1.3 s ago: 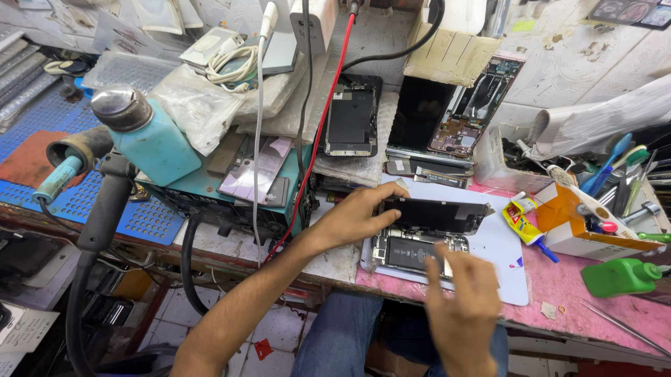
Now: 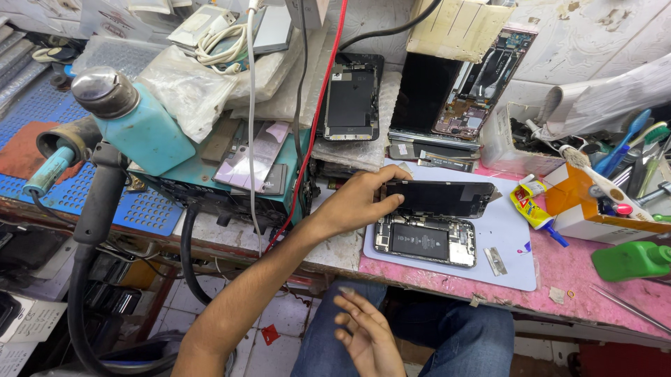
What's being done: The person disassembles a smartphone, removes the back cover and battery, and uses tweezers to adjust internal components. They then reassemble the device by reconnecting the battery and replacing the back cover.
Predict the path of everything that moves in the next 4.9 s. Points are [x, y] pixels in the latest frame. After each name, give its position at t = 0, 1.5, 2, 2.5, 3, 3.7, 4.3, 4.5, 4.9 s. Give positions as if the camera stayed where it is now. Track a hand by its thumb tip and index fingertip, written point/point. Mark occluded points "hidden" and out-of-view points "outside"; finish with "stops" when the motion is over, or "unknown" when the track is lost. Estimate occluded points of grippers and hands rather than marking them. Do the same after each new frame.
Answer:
black phone display panel: [438, 198] [438, 197] [436, 195] [441, 187] [460, 190] [445, 202] [446, 200] stops
left hand: [401, 203]/[409, 183] [401, 201]/[409, 181] [401, 201]/[408, 179] [417, 228]/[427, 194] [430, 228]/[425, 192] [439, 243]/[435, 228] [437, 242]/[433, 231] [436, 239]/[433, 227] [436, 242]/[440, 213]
right hand: [357, 309]/[346, 294] [422, 243]/[428, 225] [424, 241]/[427, 221] [435, 240]/[447, 220] [450, 238]/[456, 226] [445, 240]/[450, 225] stops

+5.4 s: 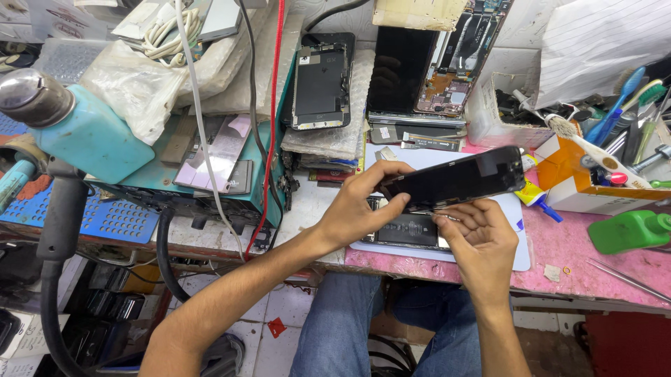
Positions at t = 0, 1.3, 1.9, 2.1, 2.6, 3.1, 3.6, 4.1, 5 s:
black phone display panel: [453, 180] [425, 183] [425, 184] [427, 184] [424, 184] [425, 186] [422, 199] [418, 188] [417, 188]
left hand: [408, 200]/[411, 170] [382, 183]/[390, 165] [381, 183]/[390, 165] [382, 184]/[390, 164] [381, 184]/[389, 165] [381, 187]/[388, 160] [379, 215]/[380, 197] [389, 229]/[395, 212] [384, 225]/[394, 203]
right hand: [445, 219]/[458, 200] [413, 226]/[402, 204] [415, 225]/[403, 205] [416, 226]/[401, 207] [463, 207]/[484, 182] [466, 193]/[462, 179] [470, 195]/[465, 183] stops

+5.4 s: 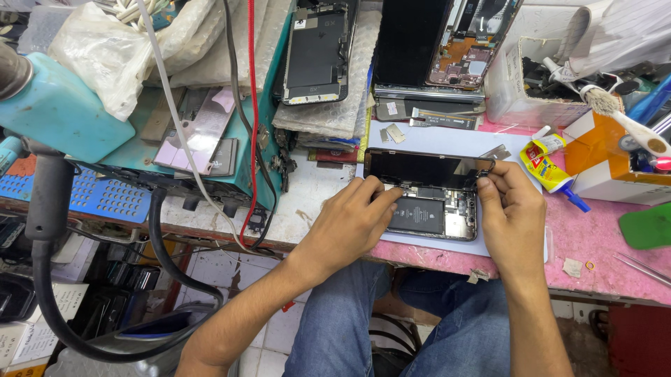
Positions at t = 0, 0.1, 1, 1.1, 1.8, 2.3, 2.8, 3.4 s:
left hand: [393, 211]/[396, 189] [393, 211]/[396, 189] [393, 209]/[399, 191] [391, 209]/[399, 189] [375, 208]/[390, 193] [383, 204]/[399, 183] [402, 215]/[405, 194] [404, 223]/[410, 191]

